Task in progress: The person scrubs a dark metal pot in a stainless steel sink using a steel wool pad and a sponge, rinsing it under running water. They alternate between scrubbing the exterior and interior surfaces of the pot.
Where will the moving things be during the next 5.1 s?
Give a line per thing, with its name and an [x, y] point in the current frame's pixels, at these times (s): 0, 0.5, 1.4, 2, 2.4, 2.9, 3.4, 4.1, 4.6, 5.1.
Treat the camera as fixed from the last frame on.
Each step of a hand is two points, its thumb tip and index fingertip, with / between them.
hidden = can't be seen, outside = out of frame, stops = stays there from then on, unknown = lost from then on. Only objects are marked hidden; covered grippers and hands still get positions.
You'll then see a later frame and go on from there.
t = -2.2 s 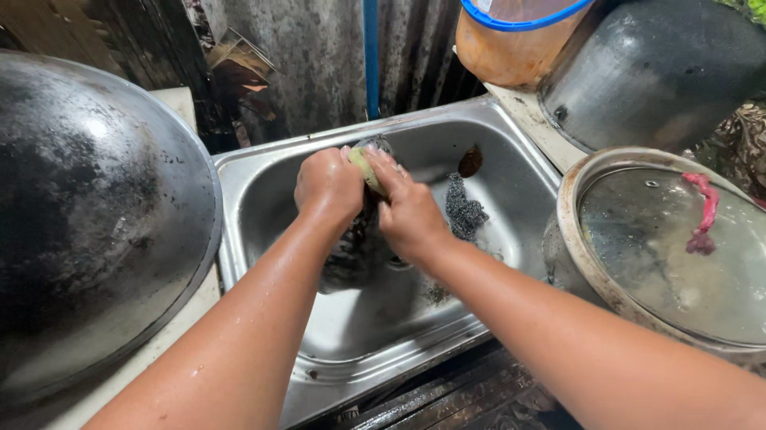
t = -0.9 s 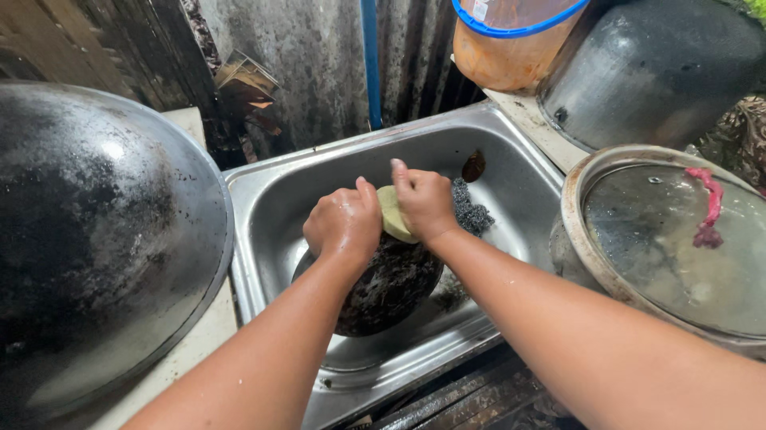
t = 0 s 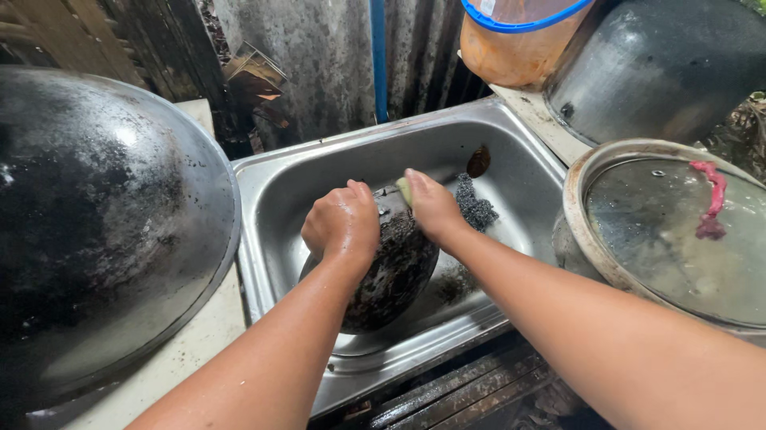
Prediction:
blackened metal pot: [383, 263] [389, 263] [390, 254] [398, 246] [394, 253] [395, 247] [390, 259] [395, 253] [383, 261] [388, 251]
yellow-green sponge: [405, 190] [417, 195] hidden hidden [414, 181] [438, 178] [408, 179] [433, 180] [400, 184] [421, 183]
left hand: [353, 180]/[357, 213] [360, 181]/[363, 214] [357, 176]/[366, 214] [359, 186]/[366, 217] [356, 181]/[367, 216] [365, 180]/[366, 220] [375, 165]/[370, 202] [375, 166]/[373, 203] [352, 175]/[355, 211] [345, 178]/[355, 214]
right hand: [410, 168]/[401, 174] [420, 179]/[411, 183] [398, 172]/[392, 183] [433, 165]/[431, 195] [407, 157]/[416, 189] [440, 178]/[442, 164] [413, 179]/[421, 166] [428, 182]/[426, 175] [407, 188]/[403, 183] [422, 159]/[418, 186]

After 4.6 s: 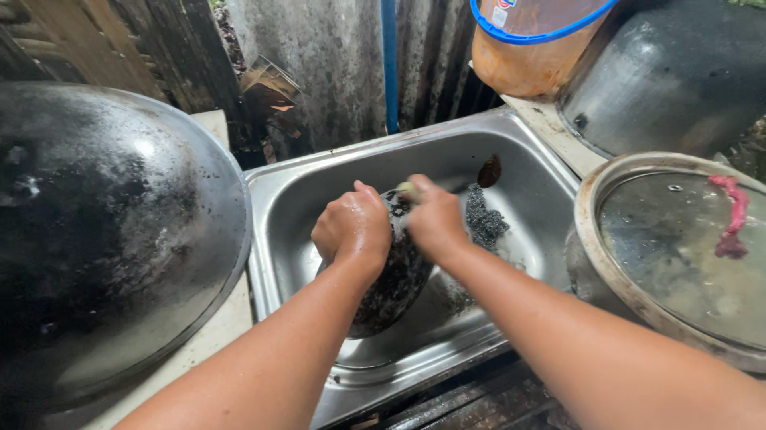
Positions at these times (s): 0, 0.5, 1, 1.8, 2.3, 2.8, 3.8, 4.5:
blackened metal pot: [390, 268] [395, 258] [410, 259] [408, 265] [401, 268] [404, 268] [369, 273] [385, 260]
yellow-green sponge: [408, 191] [429, 190] [431, 176] [385, 177] [389, 189] [397, 177] [368, 208] [418, 193]
left hand: [359, 182]/[363, 218] [352, 185]/[362, 220] [373, 184]/[384, 220] [369, 182]/[374, 223] [363, 191]/[368, 229] [382, 181]/[378, 220] [345, 188]/[345, 223] [359, 189]/[355, 230]
right hand: [415, 195]/[411, 190] [430, 166]/[426, 193] [420, 143]/[417, 187] [372, 172]/[387, 189] [379, 172]/[381, 187] [402, 146]/[405, 182] [379, 225]/[377, 209] [416, 204]/[419, 190]

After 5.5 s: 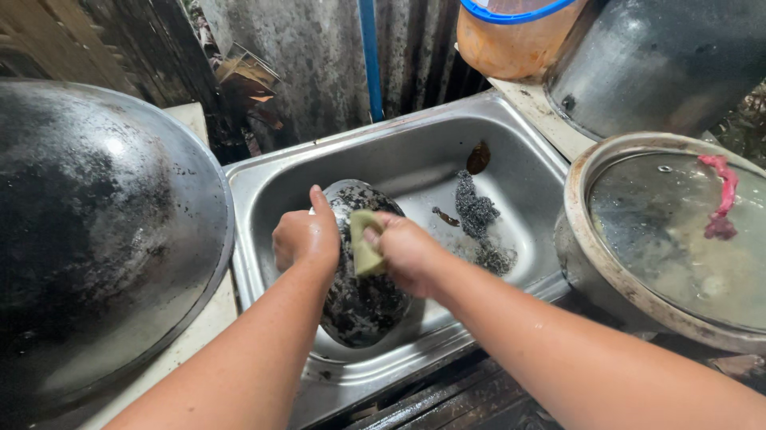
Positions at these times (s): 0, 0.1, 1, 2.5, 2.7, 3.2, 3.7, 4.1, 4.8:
blackened metal pot: [359, 268] [366, 271] [364, 270] [376, 260] [376, 266] [374, 266] [378, 270] [374, 264] [364, 239]
yellow-green sponge: [365, 242] [375, 213] [361, 244] [378, 207] [416, 237] [396, 221] [375, 232] [388, 243] [366, 219]
left hand: [317, 190]/[318, 223] [318, 189]/[317, 224] [324, 188]/[326, 225] [343, 180]/[340, 213] [332, 191]/[330, 224] [328, 191]/[331, 224] [343, 182]/[339, 215] [339, 182]/[341, 215] [345, 151]/[335, 190]
right hand: [370, 234]/[361, 220] [385, 218]/[375, 202] [373, 243]/[368, 236] [389, 209]/[389, 205] [415, 229]/[414, 226] [396, 210]/[397, 213] [378, 201]/[380, 206] [395, 229]/[416, 246] [367, 239]/[363, 209]

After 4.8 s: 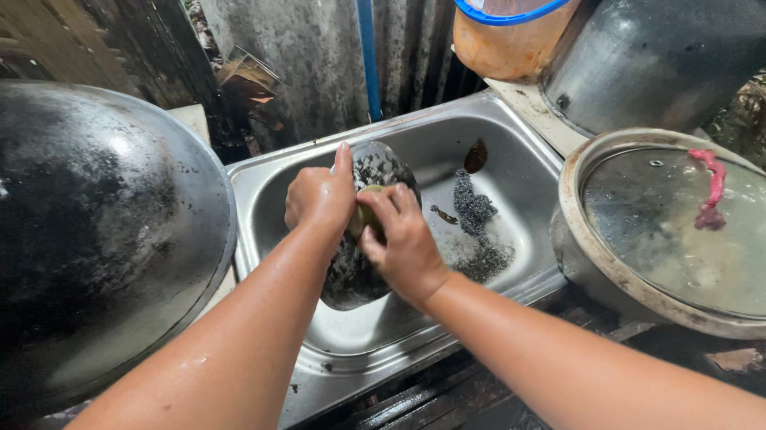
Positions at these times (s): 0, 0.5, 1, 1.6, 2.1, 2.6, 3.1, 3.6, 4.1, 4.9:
blackened metal pot: [364, 233] [378, 241] [393, 248] [394, 236] [397, 240] [395, 237] [379, 222] [387, 219] [379, 226] [375, 231]
yellow-green sponge: [366, 211] [375, 177] [429, 165] [420, 163] [428, 164] [409, 174] [384, 193] [362, 210] [370, 189] [385, 168]
left hand: [345, 146]/[335, 185] [346, 155]/[352, 190] [345, 177]/[358, 220] [348, 151]/[360, 194] [342, 156]/[345, 192] [321, 184]/[331, 206] [289, 201]/[307, 210] [299, 201]/[315, 213] [293, 199]/[310, 212] [295, 184]/[312, 202]
right hand: [367, 232]/[363, 201] [387, 178]/[382, 165] [426, 157]/[432, 157] [426, 146]/[416, 152] [434, 144]/[423, 147] [425, 170]/[401, 136] [388, 226]/[367, 180] [395, 225]/[363, 198] [401, 202]/[379, 176] [398, 189]/[383, 166]

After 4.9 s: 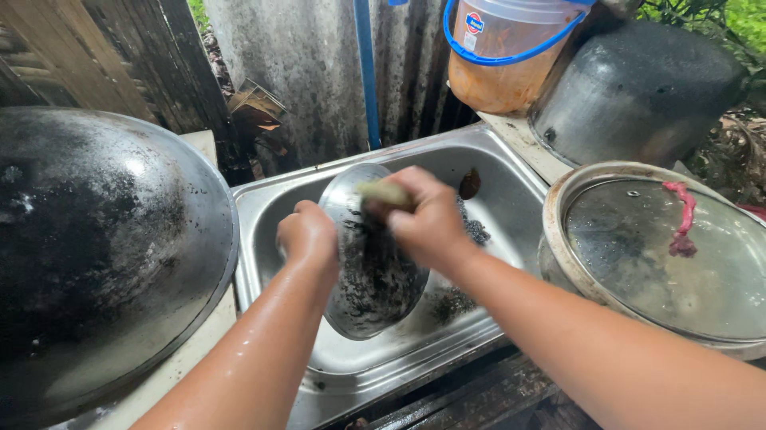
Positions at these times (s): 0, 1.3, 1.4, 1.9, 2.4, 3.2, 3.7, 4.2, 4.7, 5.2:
blackened metal pot: [373, 253] [398, 246] [398, 243] [390, 236] [384, 249] [386, 257] [390, 253] [383, 288] [383, 281] [402, 276]
yellow-green sponge: [383, 195] [424, 151] [446, 166] [451, 163] [439, 173] [446, 184] [452, 184] [427, 260] [422, 277] [575, 137]
left hand: [301, 208]/[315, 225] [346, 167]/[359, 204] [340, 166]/[353, 207] [323, 159]/[336, 198] [331, 173]/[332, 202] [333, 202]/[337, 223] [328, 244]/[327, 251] [334, 302]/[332, 304] [331, 283]/[327, 281] [478, 175]/[470, 184]
right hand: [395, 214]/[381, 193] [409, 135]/[415, 167] [433, 130]/[431, 164] [448, 126]/[439, 161] [432, 148]/[437, 185] [453, 162]/[444, 188] [452, 157]/[447, 196] [407, 241]/[420, 269] [403, 269]/[421, 286] [575, 134]/[592, 126]

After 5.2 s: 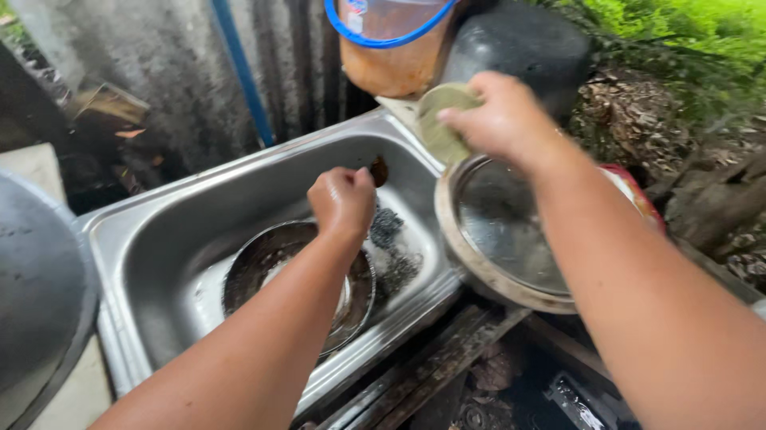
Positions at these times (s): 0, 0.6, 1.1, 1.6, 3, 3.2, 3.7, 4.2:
blackened metal pot: [293, 284] [293, 284] [316, 282] [312, 275] [310, 263] [305, 272] [302, 283] [298, 283]
yellow-green sponge: [445, 122] [588, 181] hidden hidden hidden hidden hidden hidden
steel wool pad: [384, 226] [384, 226] [380, 225] [360, 170] [254, 253] [259, 295] [289, 330] [322, 243]
left hand: [364, 167]/[358, 176] [363, 166]/[359, 174] [253, 307]/[239, 301] [267, 315]/[248, 311] [260, 313]/[249, 289] [266, 313]/[244, 291] [243, 299]/[240, 293] [240, 293]/[232, 281]
right hand: [447, 118]/[463, 109] [589, 135]/[603, 137] [367, 222]/[379, 194] [359, 201]/[371, 183] [260, 267]/[268, 250] [271, 312]/[270, 294] [293, 337]/[281, 317] [336, 252]/[322, 241]

